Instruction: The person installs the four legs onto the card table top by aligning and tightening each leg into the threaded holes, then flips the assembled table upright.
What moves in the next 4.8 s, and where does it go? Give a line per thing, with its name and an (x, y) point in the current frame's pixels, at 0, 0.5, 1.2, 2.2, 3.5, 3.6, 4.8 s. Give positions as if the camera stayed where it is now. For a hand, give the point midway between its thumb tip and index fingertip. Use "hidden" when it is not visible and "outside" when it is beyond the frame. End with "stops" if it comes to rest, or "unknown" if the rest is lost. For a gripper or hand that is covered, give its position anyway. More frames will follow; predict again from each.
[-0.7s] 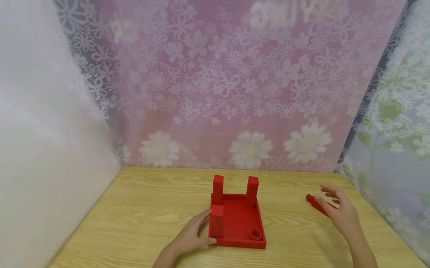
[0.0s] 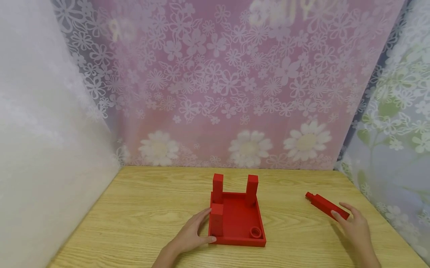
red square table leg: (328, 207) (329, 207) (329, 208) (315, 192) (282, 201) (281, 202) (264, 219)
right hand: (341, 206) (340, 210) (342, 210) (327, 193) (298, 198) (296, 198) (272, 207)

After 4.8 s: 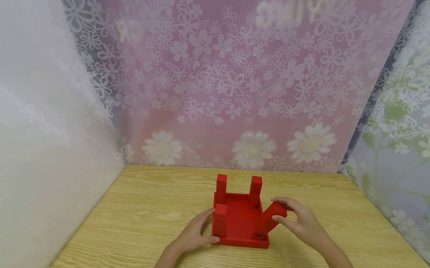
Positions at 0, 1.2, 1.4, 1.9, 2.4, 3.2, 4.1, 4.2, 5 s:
red square table leg: (270, 220) (263, 224) stops
right hand: (276, 208) (263, 212) (265, 209) (266, 209) (260, 209) (265, 208) stops

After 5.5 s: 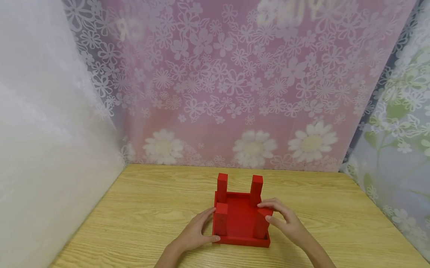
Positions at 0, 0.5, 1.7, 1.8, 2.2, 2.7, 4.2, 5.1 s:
right hand: (266, 210) (265, 208) (264, 210) (264, 210) (263, 210) (266, 209) (268, 215) (263, 228)

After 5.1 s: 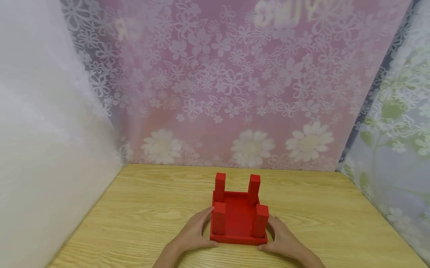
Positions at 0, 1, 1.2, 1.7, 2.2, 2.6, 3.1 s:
red table top with attached legs: (239, 218) (238, 216) (238, 215) (238, 214) (238, 212) (238, 212) (243, 210)
red square table leg: (260, 221) (260, 219) (260, 218) (259, 216) (260, 207) (259, 203) (263, 193)
left hand: (222, 223) (224, 220) (224, 221) (224, 220) (225, 215) (223, 216) (220, 205)
right hand: (260, 227) (257, 226) (256, 227) (255, 224) (261, 220) (265, 217) (269, 213)

